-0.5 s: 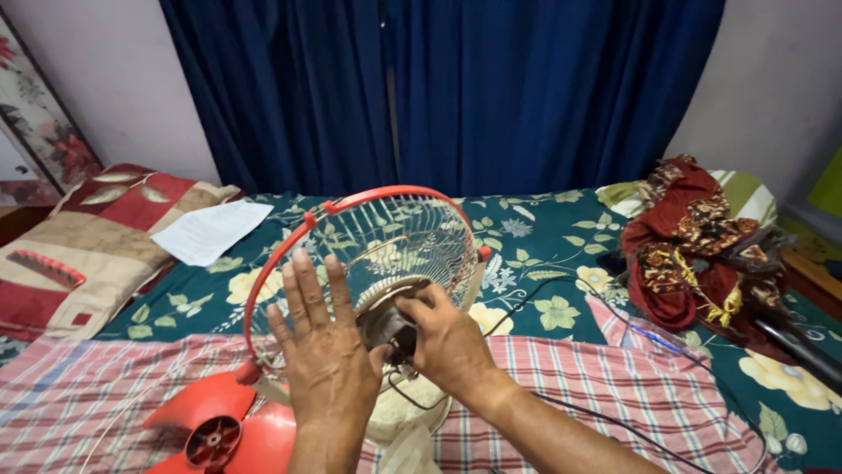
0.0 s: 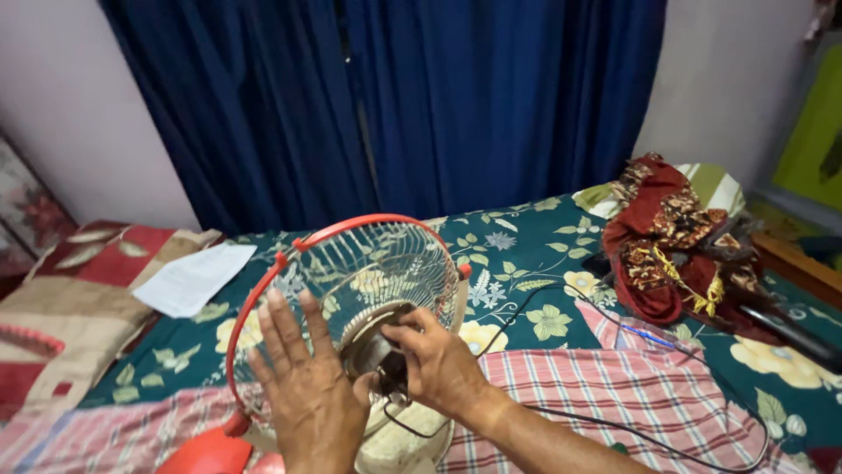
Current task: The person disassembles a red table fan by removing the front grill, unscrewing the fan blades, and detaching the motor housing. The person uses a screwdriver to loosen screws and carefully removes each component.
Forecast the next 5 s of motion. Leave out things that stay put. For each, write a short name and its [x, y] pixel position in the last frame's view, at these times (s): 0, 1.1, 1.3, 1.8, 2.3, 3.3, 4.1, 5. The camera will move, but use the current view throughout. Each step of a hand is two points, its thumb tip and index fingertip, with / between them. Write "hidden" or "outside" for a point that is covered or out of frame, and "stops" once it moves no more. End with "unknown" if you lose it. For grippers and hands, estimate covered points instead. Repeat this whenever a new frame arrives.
left hand: [375, 377]/[301, 288] [384, 383]/[302, 291] [389, 382]/[302, 289] [388, 378]/[301, 290] [389, 377]/[303, 292] [392, 373]/[306, 296] stops
right hand: [401, 350]/[388, 331] [396, 359]/[387, 334] [396, 364]/[388, 334] [393, 366]/[385, 333] [400, 364]/[382, 338] [390, 371]/[386, 331] stops

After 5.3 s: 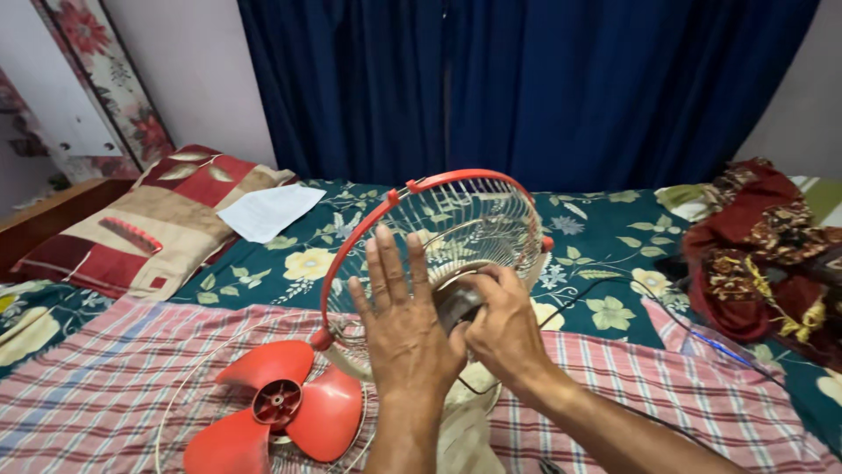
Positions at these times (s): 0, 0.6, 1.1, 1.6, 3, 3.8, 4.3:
grey metal fan motor part: [458, 305] [471, 341] [459, 330] [469, 328] [460, 319] [463, 329] [456, 324]
left hand: [467, 325]/[407, 230] [487, 359]/[462, 307] [467, 342]/[454, 320] [482, 322]/[468, 311] [477, 316]/[466, 280] [469, 269]/[405, 206] [459, 296]/[436, 267]
right hand: [485, 305]/[463, 275] [473, 301]/[466, 281] [467, 291]/[451, 302] [478, 291]/[463, 303] [467, 276]/[457, 285] [463, 275]/[458, 277] [457, 272]/[454, 272]

